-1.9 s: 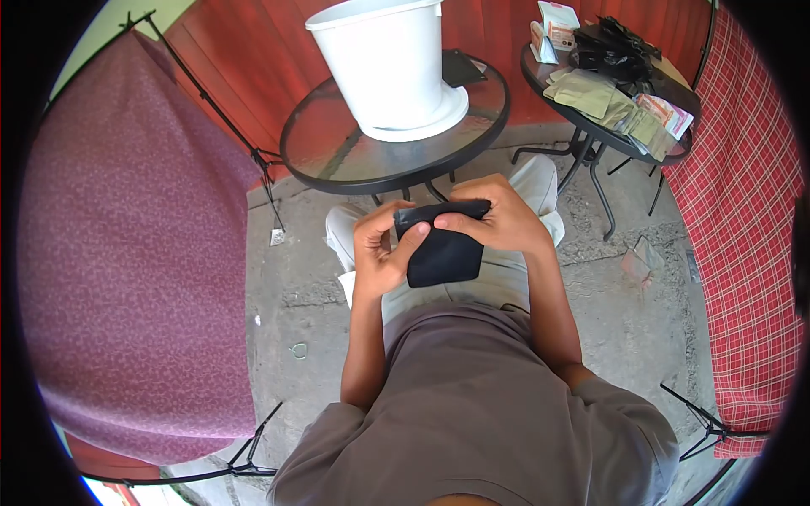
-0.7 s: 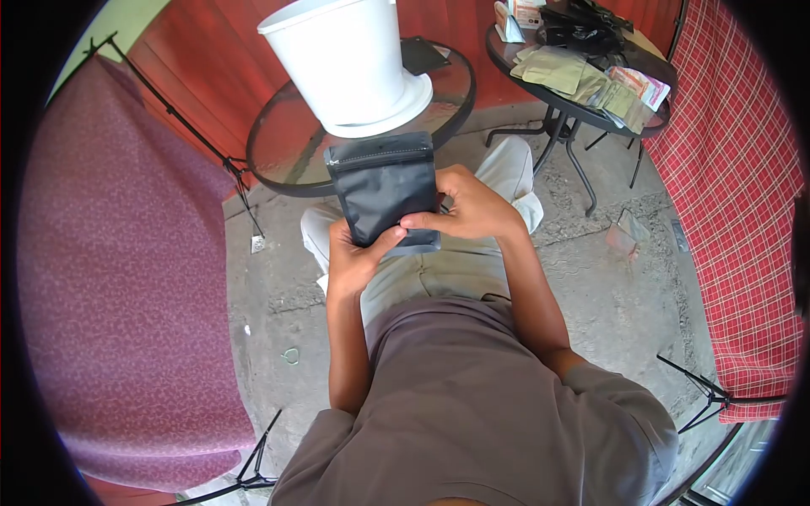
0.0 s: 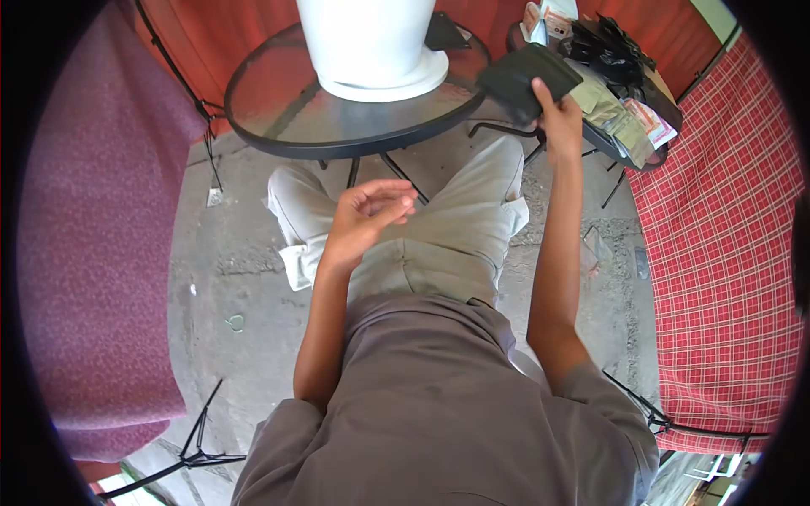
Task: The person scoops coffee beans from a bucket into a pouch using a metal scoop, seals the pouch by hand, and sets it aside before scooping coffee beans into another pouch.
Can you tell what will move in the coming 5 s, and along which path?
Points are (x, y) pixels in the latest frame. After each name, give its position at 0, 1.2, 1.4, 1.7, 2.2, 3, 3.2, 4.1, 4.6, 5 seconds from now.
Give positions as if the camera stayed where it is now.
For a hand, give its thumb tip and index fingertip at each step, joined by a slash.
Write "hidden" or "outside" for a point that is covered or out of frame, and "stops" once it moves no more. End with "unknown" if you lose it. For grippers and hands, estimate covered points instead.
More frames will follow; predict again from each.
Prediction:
black zip pouch: (528, 80) (451, 28) stops
silver foil pouch: hidden (581, 79) (575, 79) (577, 21) (458, 194) (443, 195) (437, 199) (408, 217) (435, 243) (421, 229)
left hand: (407, 201)/(411, 186) (433, 216)/(434, 201) (424, 208)/(423, 190) (445, 174)/(422, 125) (475, 236)/(430, 102) (481, 272)/(419, 101) (475, 270)/(413, 110) (423, 284)/(434, 154) (440, 287)/(465, 188) (433, 283)/(445, 179)
right hand: (531, 80)/(529, 85) (561, 87)/(568, 87) (579, 69)/(578, 72) (596, 28)/(599, 28) (469, 163)/(487, 173) (449, 175)/(436, 175) (448, 176)/(437, 173) (447, 241)/(442, 222) (463, 268)/(446, 259) (459, 269)/(450, 257)

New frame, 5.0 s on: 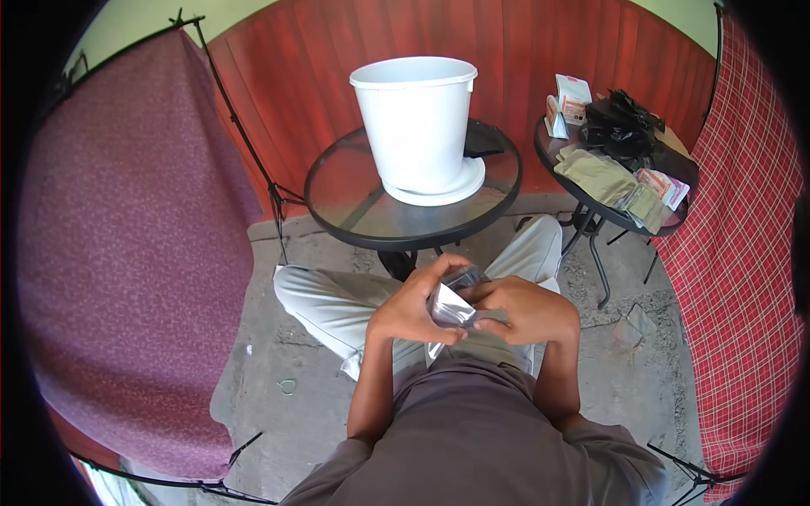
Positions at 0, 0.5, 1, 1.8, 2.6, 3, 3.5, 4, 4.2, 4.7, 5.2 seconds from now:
silver foil pouch: (454, 300) (464, 294) (448, 283) (395, 257) (425, 230) (427, 217) (428, 246) (423, 269) (408, 256) (391, 230) (386, 265)
white plastic bucket: (416, 126) (416, 126) (416, 126) (416, 126) (411, 122) (407, 121) (399, 137) (418, 136) (421, 133) (432, 121) (415, 143)
left hand: (461, 337)/(471, 265) (471, 333)/(471, 251) (462, 315)/(457, 253) (420, 273)/(397, 240) (430, 251)/(419, 205) (435, 242)/(424, 195) (432, 275)/(420, 220) (434, 291)/(421, 240) (427, 278)/(403, 226) (438, 244)/(380, 190) (429, 257)/(356, 223)
right hand: (481, 328)/(475, 320) (481, 325)/(480, 313) (474, 321)/(470, 300) (469, 238)/(482, 215) (415, 113)/(439, 75) (413, 99)/(441, 77) (409, 113)/(442, 89) (429, 128)/(467, 114) (437, 141)/(474, 121) (460, 202)/(492, 178) (467, 241)/(484, 213)

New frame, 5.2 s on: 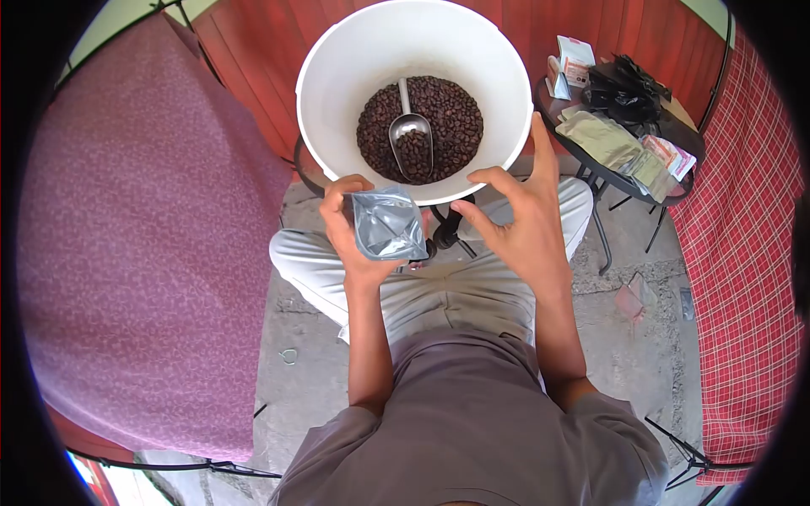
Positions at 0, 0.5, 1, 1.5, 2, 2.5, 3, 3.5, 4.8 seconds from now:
silver foil pouch: (387, 226) (407, 227) (418, 235) (430, 249) (464, 269) (482, 276) (487, 270) (492, 262) (490, 251)
white plastic bucket: (415, 104) (423, 111) (436, 113) (455, 128) (484, 149) (499, 151) (505, 150) (512, 151) (514, 155)
metal scoop: (410, 138) (418, 140) (441, 145) (490, 167) (485, 202) (517, 195) (537, 205) (526, 205) (520, 191)
left hand: (430, 218)/(356, 186) (444, 221)/(376, 191) (453, 223)/(389, 195) (461, 230)/(405, 211) (457, 234)/(434, 234) (480, 244)/(460, 243) (498, 241)/(467, 236) (504, 236)/(474, 227) (497, 230)/(473, 217)
right hand: (469, 201)/(485, 173) (416, 108)/(403, 105) (462, 111)/(461, 109) (529, 176)/(532, 170) (523, 227)/(521, 216) (559, 216)/(555, 205) (579, 213)/(579, 206) (578, 215)/(577, 210) (570, 201)/(562, 195)

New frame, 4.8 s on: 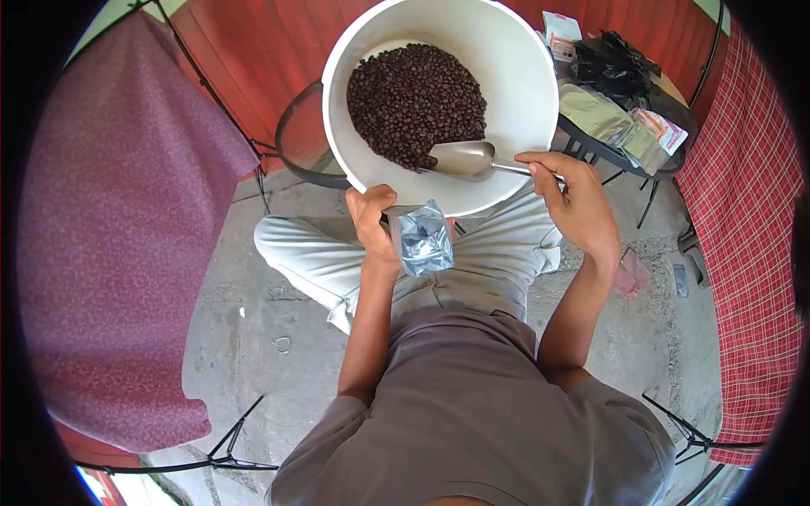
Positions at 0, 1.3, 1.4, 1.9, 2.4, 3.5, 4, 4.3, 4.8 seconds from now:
silver foil pouch: (423, 239) (426, 234) (425, 233) (411, 214) (404, 219) (385, 226) (384, 225) (384, 224) (382, 211)
white plastic bucket: (439, 105) (445, 103) (444, 103) (433, 94) (433, 94) (415, 87) stops
metal scoop: (466, 158) (440, 154) (438, 153) (497, 153) (456, 203) (442, 134) (444, 125) (446, 122) (470, 171)
left hand: (437, 211)/(391, 194) (449, 212)/(396, 189) (449, 212)/(394, 188) (438, 207)/(379, 166) (426, 221)/(371, 158) (420, 211)/(351, 167) (416, 212)/(347, 169) (417, 212)/(349, 169) (409, 215)/(351, 159)
right hand: (534, 167)/(524, 161) (506, 165)/(498, 155) (508, 163)/(498, 153) (599, 165)/(579, 150) (576, 234)/(570, 201) (505, 143)/(505, 133) (522, 137)/(518, 127) (532, 136)/(525, 125) (596, 186)/(583, 165)

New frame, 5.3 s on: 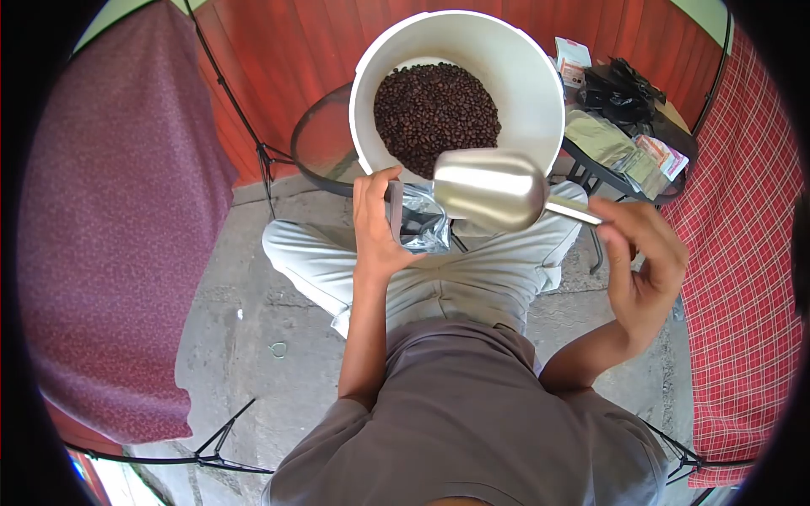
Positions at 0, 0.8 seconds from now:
metal scoop: (496, 190) (467, 104)
left hand: (441, 224)/(398, 167) (441, 219)/(409, 180)
right hand: (592, 222)/(595, 199) (496, 85)/(504, 92)

